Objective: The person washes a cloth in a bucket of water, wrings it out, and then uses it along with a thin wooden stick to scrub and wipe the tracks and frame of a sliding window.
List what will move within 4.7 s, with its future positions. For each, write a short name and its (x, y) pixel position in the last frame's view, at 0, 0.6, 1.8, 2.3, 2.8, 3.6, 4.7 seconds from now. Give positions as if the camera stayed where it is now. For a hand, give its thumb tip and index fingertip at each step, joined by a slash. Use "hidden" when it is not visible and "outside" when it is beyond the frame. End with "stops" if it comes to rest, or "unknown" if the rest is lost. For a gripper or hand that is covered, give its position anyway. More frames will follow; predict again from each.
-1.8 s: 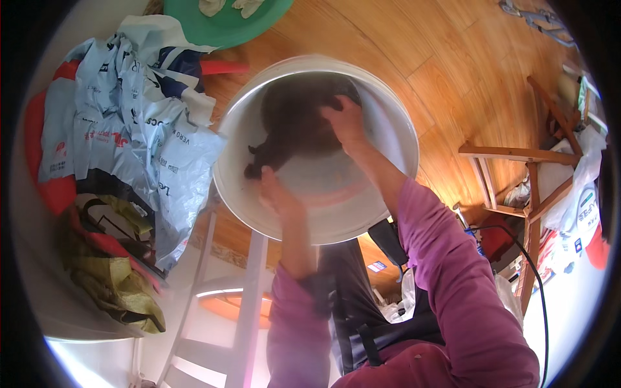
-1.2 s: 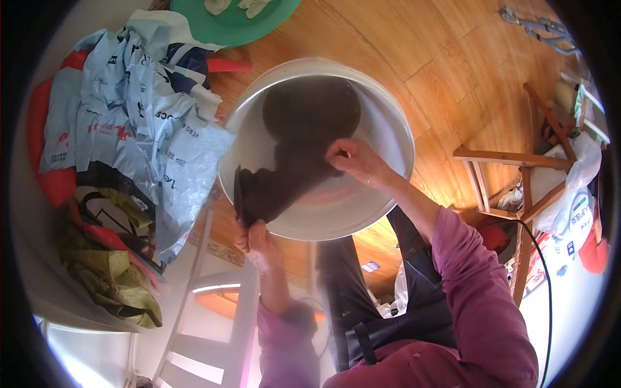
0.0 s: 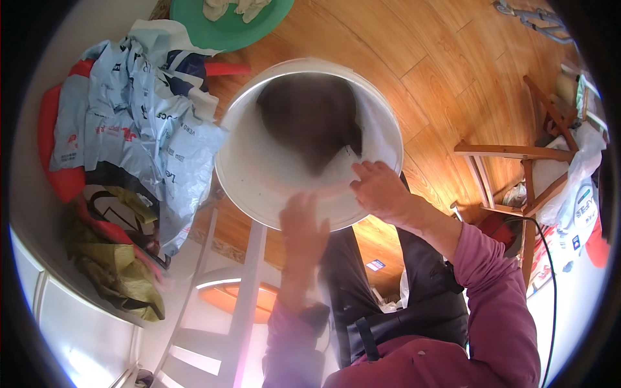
dark brown cloth: (322, 141) (297, 103) (305, 227) (298, 216) (297, 211) (307, 169) outside
left hand: (319, 219)/(311, 197) (320, 235)/(317, 219) (286, 177)/(304, 167) (278, 203)/(293, 185) (299, 190)/(306, 178) (309, 228)/(277, 197) outside
right hand: (358, 193)/(350, 182) (295, 90)/(302, 83) (319, 303)/(300, 298) (293, 232)/(290, 215) (295, 213)/(297, 200) (308, 226)/(306, 217) unknown

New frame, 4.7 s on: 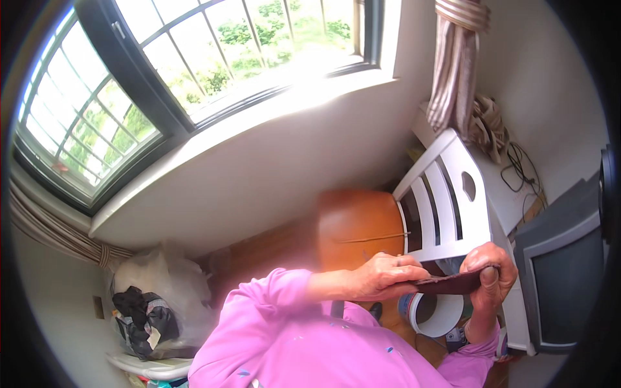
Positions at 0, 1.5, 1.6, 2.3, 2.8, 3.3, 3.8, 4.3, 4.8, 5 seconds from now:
dark brown cloth: (451, 283) (224, 118) (222, 118) (194, 104) (222, 50) (244, 97) (244, 105) (249, 102) (238, 99) (242, 106)
thin wooden stick: (367, 239) (367, 239) (367, 239) (367, 239) (367, 239) (367, 239) (367, 239) (367, 239) (359, 244) (376, 248)
left hand: (414, 291)/(426, 277) (228, 148)/(227, 131) (229, 148)/(226, 130) (184, 131)/(186, 122) (145, 36)/(147, 32) (207, 127)/(213, 123) (207, 149)/(209, 139) (236, 120)/(239, 106) (227, 115)/(223, 107) (230, 123)/(231, 107)
right hand: (491, 269)/(472, 269) (208, 96)/(215, 101) (205, 94)/(213, 101) (234, 4)/(233, 15) outside (287, 79)/(288, 86) (275, 110)/(277, 108) (307, 187)/(308, 184) (362, 243)/(364, 251) (369, 252)/(367, 257)

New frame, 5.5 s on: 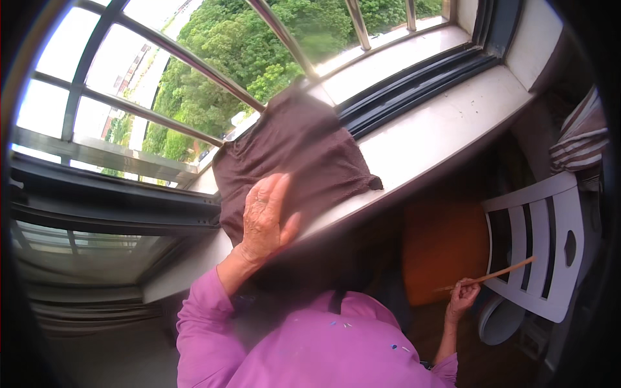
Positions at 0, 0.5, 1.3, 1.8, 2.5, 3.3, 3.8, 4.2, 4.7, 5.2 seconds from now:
dark brown cloth: (291, 165) (272, 178) (273, 186) (283, 157) (303, 150) (255, 179) (254, 185) (254, 180) (344, 123) (364, 110)
thin wooden stick: (483, 276) (453, 135) (353, 145) (408, 180) (483, 131) (384, 95) (336, 121) (385, 79) (502, 174) (453, 231)
left hand: (293, 214)/(286, 178) (288, 235)/(263, 196) (286, 236)/(253, 200) (285, 237)/(258, 194) (348, 204)/(323, 151) (256, 233)/(245, 207) (265, 236)/(248, 209) (281, 230)/(264, 200) (349, 196)/(348, 150) (349, 142)/(353, 109)
right hand: (459, 284)/(464, 282) (351, 168)/(334, 175) (249, 182)/(246, 185) (286, 169)/(282, 169) (372, 121)/(366, 128) (284, 106)/(284, 130) (239, 153)/(248, 170) (265, 116)/(284, 129) (418, 111)/(418, 119) (422, 135)/(416, 125)

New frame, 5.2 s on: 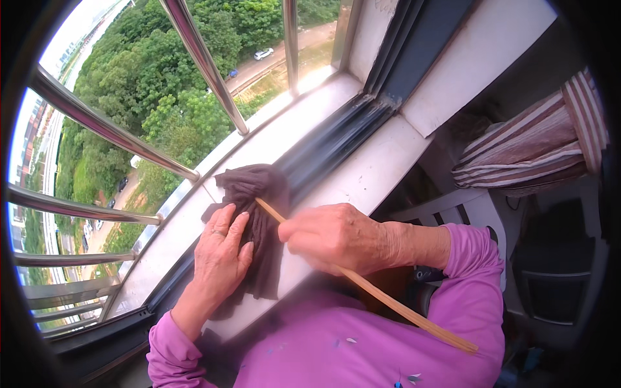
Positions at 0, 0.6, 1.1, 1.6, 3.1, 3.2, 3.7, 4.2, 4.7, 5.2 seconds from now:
dark brown cloth: (252, 223) (284, 190) (287, 201) (280, 207) (161, 133) (157, 132) (261, 157) (264, 168) (257, 169) (252, 172)
thin wooden stick: (361, 281) (402, 168) (434, 130) (450, 165) (435, 144) (430, 142) (421, 146) (406, 162) (391, 128) (376, 117)
left hand: (245, 244)/(242, 212) (308, 193)/(299, 176) (279, 194)/(274, 174) (267, 174)/(293, 151) (64, 99)/(90, 66) (80, 91)/(105, 61) (214, 176)/(224, 152) (245, 247)/(260, 221) (248, 254)/(258, 228) (238, 254)/(244, 226)
right hand: (312, 248)/(305, 245) (337, 150)/(345, 169) (426, 103)/(418, 137) (440, 143)/(426, 166) (466, 137)/(451, 153) (460, 135)/(446, 150) (450, 136)/(435, 153) (353, 142)/(363, 165) (363, 111)/(379, 142) (345, 97)/(365, 134)

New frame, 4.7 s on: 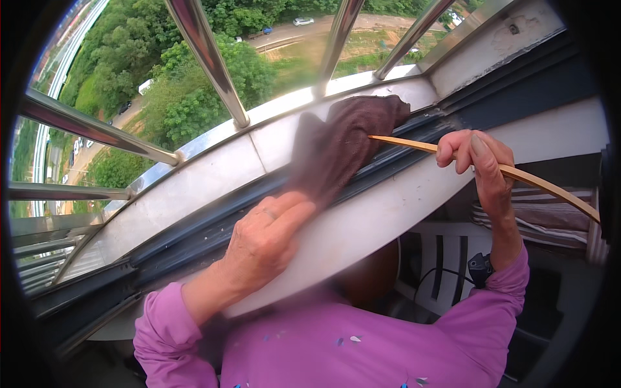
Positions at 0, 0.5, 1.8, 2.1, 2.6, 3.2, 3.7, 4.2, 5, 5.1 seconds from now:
dark brown cloth: (342, 144) (333, 144) (302, 160) (276, 172) (261, 178) (194, 223) (111, 209) (139, 278) (169, 319) (170, 323)
thin wooden stick: (490, 166) (484, 151) (430, 129) (401, 137) (394, 144) (320, 152) (307, 90) (367, 161) (331, 337) (330, 358)
left hand: (283, 231)/(310, 207) (269, 226)/(292, 198) (248, 227)/(255, 211) (245, 230)/(253, 208) (240, 219)/(229, 172) (181, 222)/(173, 174) (45, 191)/(65, 142) (117, 271)/(114, 232) (121, 305)/(116, 254) (124, 304)/(118, 255)
right hand: (478, 140)/(469, 170) (468, 120)/(462, 157) (436, 104)/(433, 133) (398, 112)/(394, 142) (380, 125)/(367, 150) (277, 143)/(266, 173) (429, 36)/(404, 133) (427, 131)/(412, 175) (193, 326)/(196, 294) (194, 341)/(196, 304)

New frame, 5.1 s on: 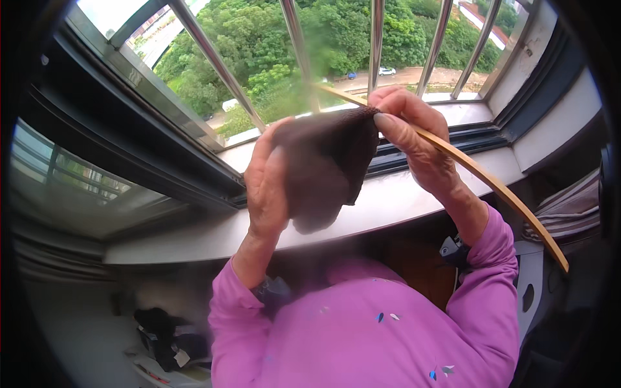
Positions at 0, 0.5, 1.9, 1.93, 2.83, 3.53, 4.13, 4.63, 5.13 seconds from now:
dark brown cloth: (322, 163) (307, 153) (323, 185) (326, 184) (345, 179) (330, 194) (324, 203) (366, 186) (387, 176)
thin wooden stick: (451, 151) (441, 163) (419, 174) (425, 173) (404, 169) (408, 174) (397, 194) (448, 218) (505, 167)
left hand: (280, 145)/(291, 120) (280, 192)/(267, 172) (304, 181)/(292, 161) (312, 184)/(300, 162) (302, 185)/(304, 159) (295, 201)/(288, 178) (304, 207)/(293, 186) (357, 197)/(357, 172) (375, 193)/(376, 166)
right hand: (378, 126)/(373, 127) (378, 133)/(382, 125) (361, 144)/(359, 134) (367, 141)/(365, 130) (379, 128)/(377, 119) (384, 176)/(368, 180) (351, 195)/(348, 191) (416, 196)/(411, 191) (475, 163)/(463, 169)

